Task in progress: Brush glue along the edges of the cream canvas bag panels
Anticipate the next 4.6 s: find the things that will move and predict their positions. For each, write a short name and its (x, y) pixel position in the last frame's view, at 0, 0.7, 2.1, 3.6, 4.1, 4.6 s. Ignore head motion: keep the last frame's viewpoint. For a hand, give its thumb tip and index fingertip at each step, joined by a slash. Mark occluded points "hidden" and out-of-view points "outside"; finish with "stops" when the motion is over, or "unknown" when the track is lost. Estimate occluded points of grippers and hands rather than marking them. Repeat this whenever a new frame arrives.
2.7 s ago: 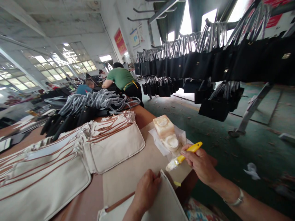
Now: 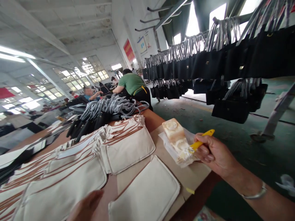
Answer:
yellow-handled glue brush: (197, 145) (181, 153) (173, 162) (176, 158) (193, 149) (207, 141)
cream canvas bag panel with brown trim: (147, 195) (150, 193) (155, 201) hidden (49, 199) hidden
left hand: (113, 190)/(113, 191) (151, 171)/(148, 169) (157, 181)/(156, 186) unknown
right hand: (197, 138)/(202, 146) (181, 146)/(184, 150) (173, 154)/(174, 159) (171, 155)/(173, 161) unknown

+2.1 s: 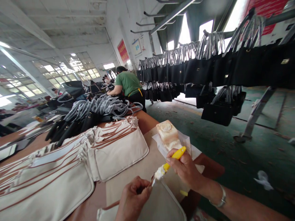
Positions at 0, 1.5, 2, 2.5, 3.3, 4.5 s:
yellow-handled glue brush: (169, 165) (173, 160) (189, 150) (201, 142) (187, 151) (176, 156)
cream canvas bag panel with brown trim: (150, 209) hidden (15, 219) hidden hidden hidden
cream canvas bag panel with brown trim: (121, 155) (121, 155) (121, 155) (120, 150) (152, 189) (158, 201)

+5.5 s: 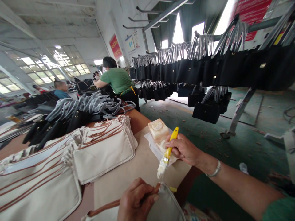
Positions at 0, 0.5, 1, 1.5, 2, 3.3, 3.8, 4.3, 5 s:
yellow-handled glue brush: (168, 153) (181, 134) (172, 150) (163, 146) (160, 153) (162, 157) (166, 159) (169, 161) (173, 156)
cream canvas bag panel with brown trim: (150, 210) (139, 203) (130, 198) (140, 194) (141, 206) (145, 220) outside hidden hidden
right hand: (166, 148)/(168, 146) (186, 124)/(187, 131) (177, 139)/(174, 145) (164, 141)/(167, 146) (158, 147)/(161, 151) (159, 155)/(162, 156) unknown

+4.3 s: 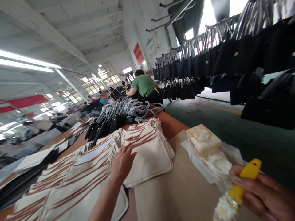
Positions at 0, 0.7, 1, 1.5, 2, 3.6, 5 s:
yellow-handled glue brush: (238, 192) (264, 196) (288, 201) outside outside (252, 174) (215, 181)
cream canvas bag panel with brown trim: (147, 161) (148, 166) outside outside outside (186, 214) outside
left hand: (133, 154)/(133, 149) (159, 157)/(159, 158) (191, 200)/(191, 211) outside outside (167, 191)/(165, 192) (198, 205)/(194, 204)
right hand: (235, 176)/(232, 178) (263, 177)/(259, 186) (287, 182)/(284, 188) outside (286, 194)/(284, 199) (254, 180)/(247, 180) (212, 171)/(215, 175)

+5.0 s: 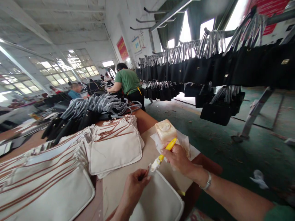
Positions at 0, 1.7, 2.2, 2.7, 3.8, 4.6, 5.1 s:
yellow-handled glue brush: (163, 157) (175, 162) hidden hidden (177, 154) (183, 161) (190, 159)
cream canvas bag panel with brown trim: (154, 201) (128, 217) hidden hidden hidden hidden hidden
cream canvas bag panel with brown trim: (115, 153) (115, 153) (115, 153) (119, 155) (142, 198) hidden hidden
left hand: (151, 177)/(150, 179) (112, 206)/(111, 214) (98, 152)/(99, 147) (130, 142)/(131, 144) (152, 186)/(152, 193) unknown
right hand: (162, 150)/(164, 153) (173, 153)/(175, 157) unknown

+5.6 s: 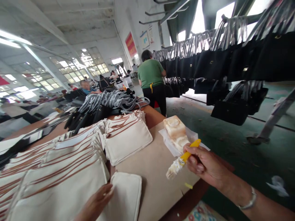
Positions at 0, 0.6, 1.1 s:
yellow-handled glue brush: (184, 159) (167, 162) (150, 172)
cream canvas bag panel with brown trim: (121, 200) (133, 208) (143, 220)
left hand: (116, 186)/(116, 185) (128, 184)/(124, 190) (145, 197)/(142, 196)
right hand: (186, 149)/(192, 155) (167, 153)/(172, 156) (150, 162)/(152, 167)

